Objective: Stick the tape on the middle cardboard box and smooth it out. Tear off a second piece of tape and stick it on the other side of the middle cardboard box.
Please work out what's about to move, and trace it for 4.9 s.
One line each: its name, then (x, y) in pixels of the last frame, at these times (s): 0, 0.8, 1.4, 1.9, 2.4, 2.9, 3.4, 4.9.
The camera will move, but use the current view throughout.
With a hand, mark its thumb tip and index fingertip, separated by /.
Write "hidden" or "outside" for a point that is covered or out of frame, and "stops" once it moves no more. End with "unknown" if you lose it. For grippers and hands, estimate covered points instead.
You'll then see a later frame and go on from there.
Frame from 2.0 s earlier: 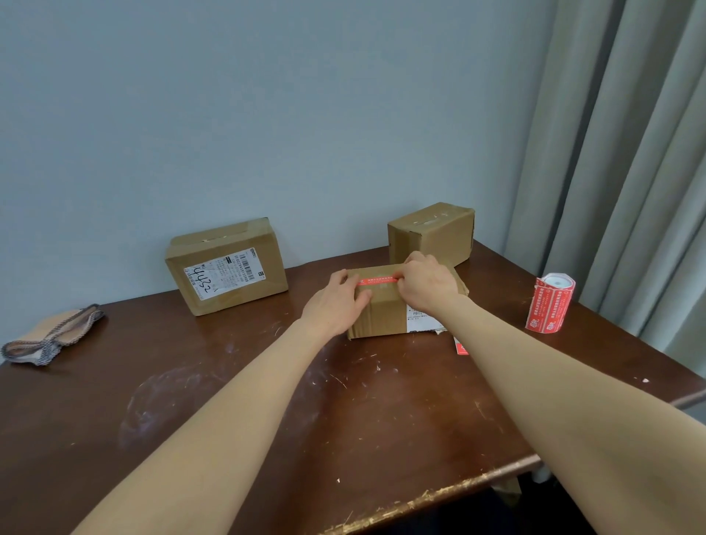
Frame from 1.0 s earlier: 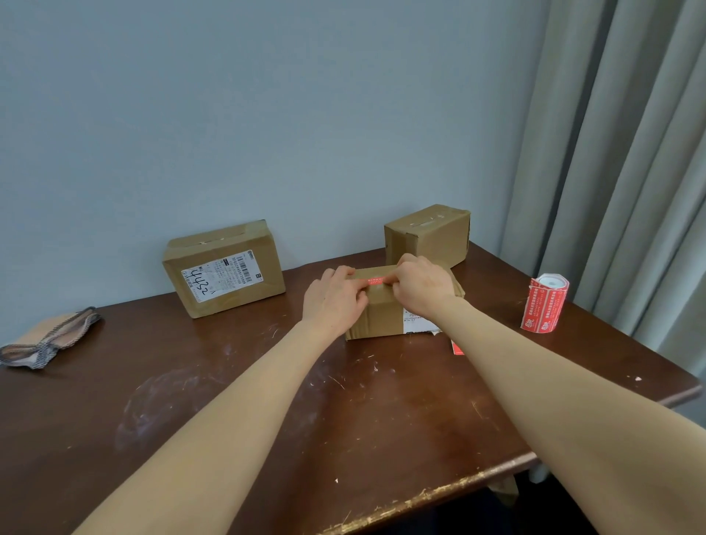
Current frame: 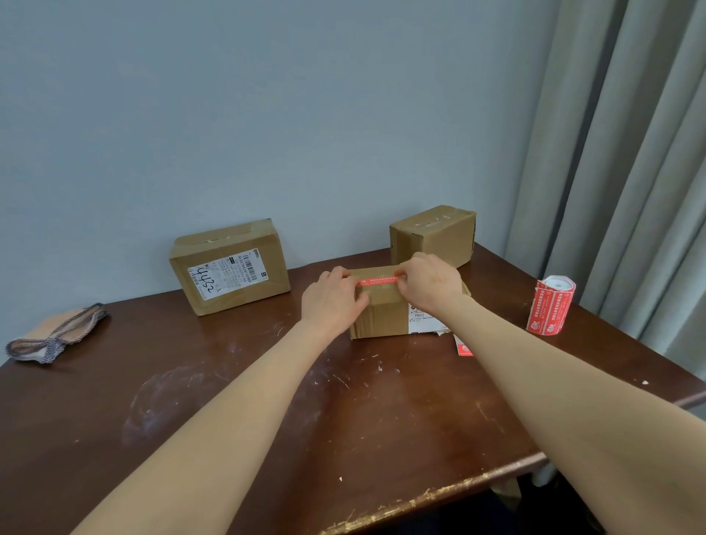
small flat cardboard box: (402, 306) (402, 306) (402, 306) (402, 306) (402, 306) (402, 302) (374, 269) (402, 303)
left hand: (365, 285)/(358, 279) (360, 284)/(356, 269) (361, 284)/(356, 282) (353, 282)/(354, 282) (353, 281)/(342, 276) (353, 279)/(331, 281) (325, 240)/(320, 256) (366, 271)/(345, 260)
right hand: (404, 273)/(394, 279) (405, 271)/(394, 267) (409, 276)/(396, 280) (416, 275)/(396, 277) (419, 277)/(411, 273) (429, 278)/(446, 285) (408, 238)/(436, 248) (451, 278)/(451, 286)

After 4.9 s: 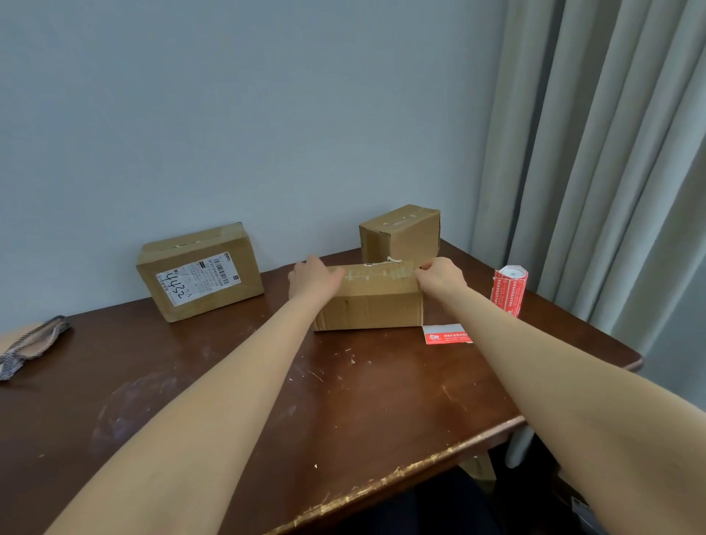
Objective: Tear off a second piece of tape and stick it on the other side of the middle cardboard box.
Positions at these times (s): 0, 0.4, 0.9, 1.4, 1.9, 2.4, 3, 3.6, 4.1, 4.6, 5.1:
red tape strip: (448, 338) (448, 338) (453, 345) (438, 318) (423, 273) (420, 272) (432, 275) (426, 273) (420, 269) (395, 246) (392, 253)
white backing paper: (445, 330) (445, 330) (444, 334) (430, 300) (432, 266) (430, 269) (440, 271) (430, 267) (420, 259) (438, 274) (448, 346)
left hand: (337, 269)/(316, 260) (419, 297)/(416, 314) (413, 313)/(415, 310) (397, 266)/(400, 275) (405, 253)/(405, 253) (406, 254)/(413, 246) (414, 256)/(415, 252) (408, 251)/(406, 254) (394, 252)/(395, 254) (368, 238)/(369, 240) (364, 244)/(367, 246)
right hand: (417, 272)/(418, 280) (439, 330)/(442, 318) (434, 344)/(447, 323) (414, 308)/(424, 304) (409, 250)/(411, 261) (408, 254)/(409, 259) (417, 253)/(421, 255) (412, 252)/(415, 258) (417, 249)/(421, 260) (439, 268)/(438, 275) (440, 307)/(442, 306)

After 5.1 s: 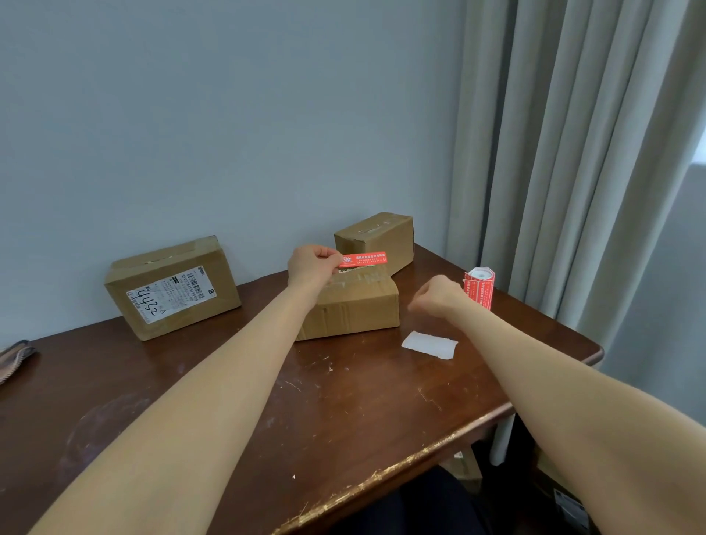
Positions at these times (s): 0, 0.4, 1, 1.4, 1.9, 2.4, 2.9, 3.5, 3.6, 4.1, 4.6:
red tape strip: (363, 260) (349, 253) (327, 262) (327, 274) (329, 277) (329, 280) stops
left hand: (336, 252)/(339, 254) (324, 246)/(325, 248) (309, 255)/(308, 259) (310, 271)/(309, 275) (314, 272)/(296, 261) (314, 275)/(298, 265) (316, 281)/(304, 271) (311, 282)/(304, 278) (306, 279)/(305, 277) (328, 288)/(333, 276) (331, 294)/(311, 275)
right hand: (413, 310)/(416, 309) (368, 242)/(382, 251) (347, 260)/(355, 264) (345, 271)/(360, 275) (346, 272)/(361, 274) (349, 272)/(362, 273) (356, 275)/(362, 274) (362, 275)/(367, 275) (365, 274)/(367, 274) (342, 283)/(335, 279) (336, 285)/(336, 276)

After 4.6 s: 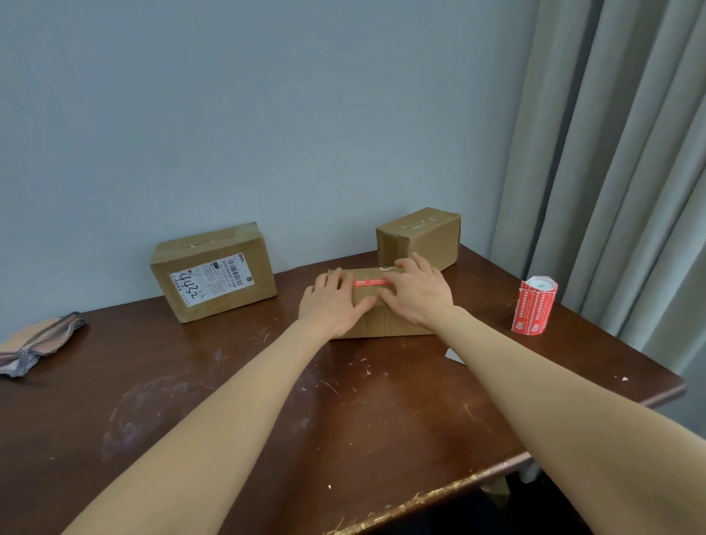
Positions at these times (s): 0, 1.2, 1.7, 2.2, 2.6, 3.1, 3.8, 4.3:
left hand: (374, 293)/(352, 270) (370, 294)/(356, 278) (370, 294)/(353, 269) (371, 293)/(357, 277) (372, 293)/(353, 271) (371, 293)/(352, 274) (370, 297)/(364, 274) (385, 313)/(373, 275)
right hand: (379, 284)/(378, 274) (401, 276)/(405, 278) (403, 277)/(395, 270) (408, 279)/(395, 281) (406, 274)/(394, 266) (407, 276)/(393, 272) (413, 279)/(395, 279) (386, 285)/(374, 278)

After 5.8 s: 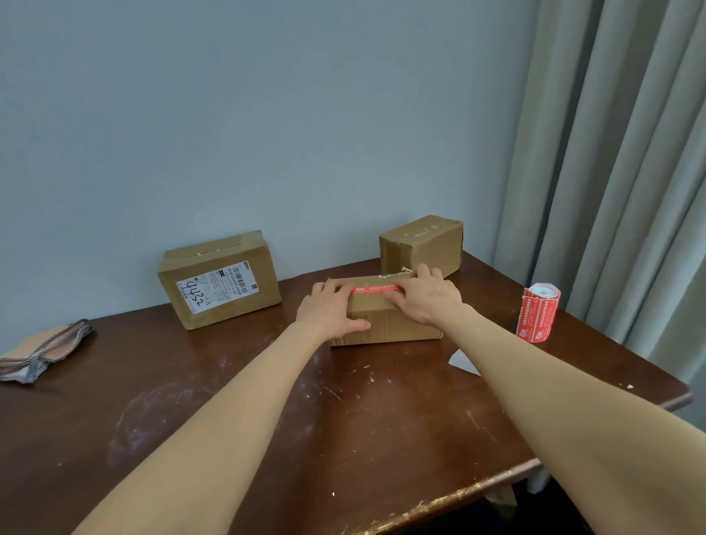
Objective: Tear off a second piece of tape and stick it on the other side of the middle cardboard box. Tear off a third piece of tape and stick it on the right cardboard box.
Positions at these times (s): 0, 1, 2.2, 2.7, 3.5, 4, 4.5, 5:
small flat cardboard box: (384, 310) (385, 308) (339, 256) (329, 272) stops
left hand: (370, 319)/(353, 280) (334, 282)/(315, 281) (287, 254)/(294, 252) (295, 272)/(280, 268) (311, 271)/(289, 268) (401, 260)/(391, 250) (522, 310)/(507, 280) (519, 366)/(480, 345)
right hand: (387, 288)/(396, 285) (403, 312)/(435, 292) (392, 263)/(394, 252) (378, 279)/(376, 263) (365, 278)/(366, 274) (436, 251)/(425, 250) (534, 284)/(541, 250) (512, 339)/(528, 335)

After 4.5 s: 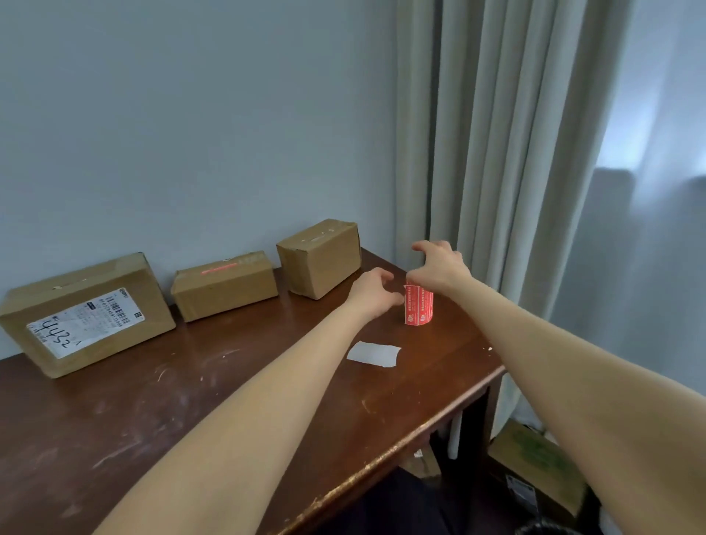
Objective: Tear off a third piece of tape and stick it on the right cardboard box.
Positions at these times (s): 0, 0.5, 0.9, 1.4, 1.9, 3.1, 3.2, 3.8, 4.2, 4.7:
white backing paper: (374, 354) (372, 353) (394, 356) (466, 341) hidden hidden hidden hidden hidden hidden
left hand: (403, 298)/(391, 273) (405, 349)/(376, 336) (396, 356)/(394, 351) (461, 339)/(469, 315) (579, 409)/(576, 393) (533, 343)/(539, 344) (505, 330)/(514, 332) (413, 297)/(398, 277) (415, 295)/(407, 278) (409, 295)/(403, 283)
right hand: (411, 274)/(415, 243) (397, 326)/(410, 320) (397, 357)/(399, 347) (459, 334)/(454, 333) (570, 421)/(567, 427) (563, 348)/(553, 346) (536, 320)/(526, 318) (427, 297)/(432, 253) (418, 293)/(413, 262) (417, 297)/(401, 279)

